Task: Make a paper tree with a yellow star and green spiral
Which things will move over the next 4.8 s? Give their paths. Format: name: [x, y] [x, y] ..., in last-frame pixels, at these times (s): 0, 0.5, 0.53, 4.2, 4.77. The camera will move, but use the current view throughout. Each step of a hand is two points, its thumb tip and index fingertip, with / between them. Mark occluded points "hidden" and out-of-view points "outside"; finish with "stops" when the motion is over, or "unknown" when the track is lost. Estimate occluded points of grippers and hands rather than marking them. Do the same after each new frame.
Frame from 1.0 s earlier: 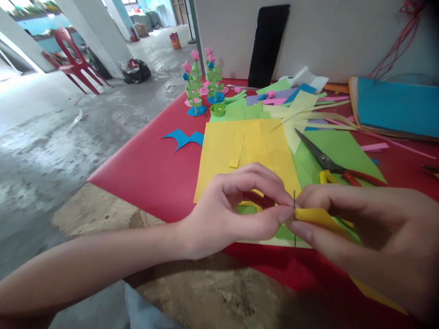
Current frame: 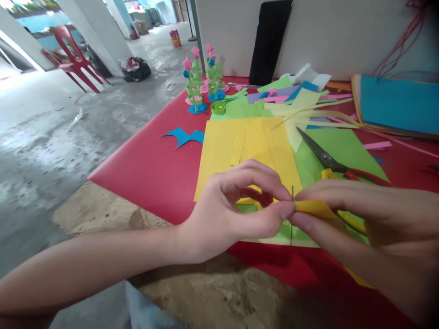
long yellow paper strip: [326, 218] [341, 257] [342, 257] [349, 254] [342, 239]
thin metal needle: [292, 216] [296, 215] [296, 215] [301, 224] [296, 218]
left hand: [294, 213]/[291, 210] [292, 208]/[304, 211] [293, 210]/[305, 212] [299, 227]/[307, 225] [288, 217]/[299, 212]
right hand: [292, 213]/[298, 219] [289, 206]/[284, 213] [288, 204]/[282, 213] [308, 214]/[312, 213] [312, 204]/[303, 209]

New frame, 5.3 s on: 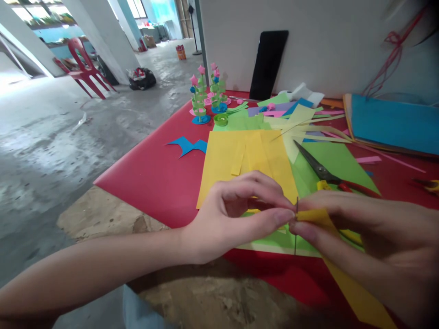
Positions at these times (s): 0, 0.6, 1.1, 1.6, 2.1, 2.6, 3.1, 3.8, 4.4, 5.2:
long yellow paper strip: [341, 265] [335, 267] [328, 264] [330, 259] [333, 261] [329, 262] [334, 263] [332, 266] [335, 267] [322, 260]
thin metal needle: [296, 226] [295, 227] [291, 224] [291, 220] [293, 221] [291, 221] [288, 219] [290, 222] [294, 221] [284, 217]
left hand: [293, 222]/[305, 220] [295, 232]/[302, 223] [291, 223]/[300, 221] [293, 219]/[295, 213] [291, 218]/[303, 212] [292, 221]/[299, 216] [287, 214]/[291, 209] [288, 219]/[292, 215] [292, 222]/[307, 209] [287, 214]/[290, 206]
right hand: [291, 224]/[297, 224] [291, 229]/[294, 226] [286, 224]/[290, 223] [285, 225]/[291, 226] [286, 226]/[289, 224] [283, 225]/[286, 226] [284, 223]/[282, 221] [289, 223]/[289, 227] [288, 224]/[290, 235] [283, 224]/[289, 229]

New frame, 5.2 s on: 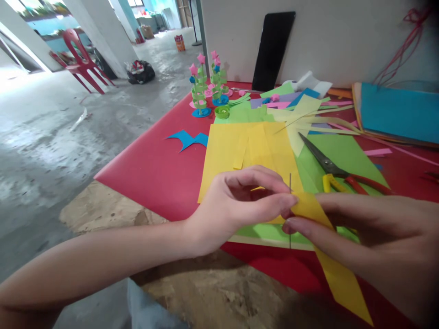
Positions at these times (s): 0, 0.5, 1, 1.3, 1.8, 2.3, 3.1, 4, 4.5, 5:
left hand: [294, 209]/[298, 200] [296, 207]/[297, 200] [293, 199]/[301, 202] stops
right hand: [288, 218]/[295, 223] [288, 218]/[290, 217] [293, 214]/[292, 228] [289, 214]/[296, 231] [288, 218]/[296, 234] [289, 218]/[298, 236] [387, 171]/[379, 189] unknown

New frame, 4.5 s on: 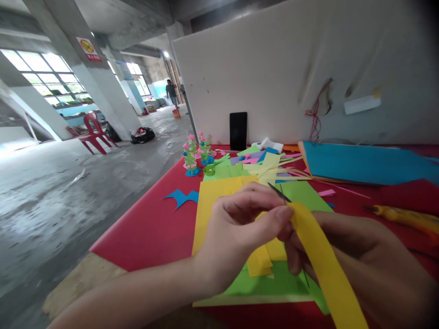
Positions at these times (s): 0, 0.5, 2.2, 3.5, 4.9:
long yellow paper strip: [327, 260] [322, 260] [345, 259] [355, 251] [344, 260]
thin metal needle: [295, 236] [292, 236] [294, 219] [295, 214] [296, 212]
left hand: [290, 212]/[299, 216] [290, 212]/[299, 222] [305, 219]/[290, 221] [298, 216]/[301, 217] [288, 210]/[310, 216]
right hand: [284, 232]/[275, 249] [290, 238]/[290, 264] [285, 257]/[289, 227] [293, 244]/[289, 258] [309, 252]/[287, 245]

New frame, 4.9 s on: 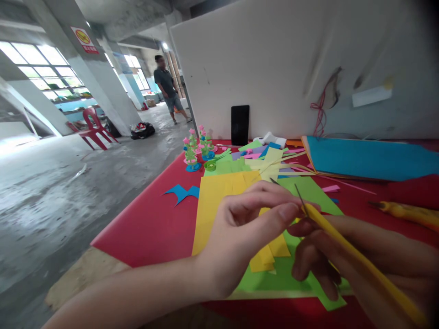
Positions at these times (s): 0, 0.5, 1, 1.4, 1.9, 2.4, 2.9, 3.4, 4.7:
long yellow paper strip: [360, 260] [365, 260] [355, 260] [315, 252] [343, 261] [370, 258] [318, 250] [334, 253] [353, 237]
thin metal needle: [305, 208] [303, 207] [305, 203] [306, 206] [304, 210] [305, 211] [305, 207] [299, 220] [309, 234]
left hand: [296, 206]/[321, 212] [311, 214]/[322, 218] [300, 207]/[328, 203] [305, 216]/[324, 214] [311, 218]/[320, 218] [319, 225]/[319, 224] [312, 216]/[319, 218] [304, 210]/[312, 212] [304, 214]/[305, 221]
right hand: [317, 250]/[294, 243] [322, 248]/[297, 238] [313, 239]/[293, 228] [309, 233]/[297, 240] [307, 234]/[295, 253] unknown

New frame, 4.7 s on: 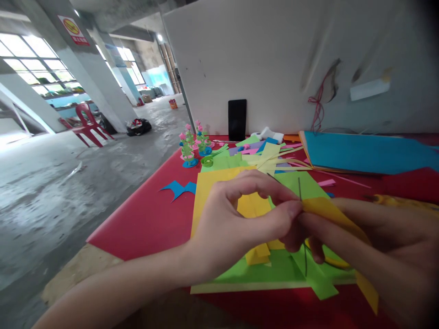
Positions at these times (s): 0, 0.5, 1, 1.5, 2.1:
long yellow paper strip: [346, 228] [347, 239] [350, 240] [349, 241] [336, 235]
thin metal needle: [303, 227] [296, 225] [300, 225] [299, 227] [295, 221]
left hand: [298, 207]/[299, 214] [295, 202]/[294, 210] [298, 200]/[311, 205] [301, 208]/[314, 212] [304, 209]/[307, 215]
right hand: [304, 225]/[298, 227] [299, 225]/[296, 206] [301, 227]/[303, 217] [299, 231]/[298, 220] [294, 224]/[291, 217]

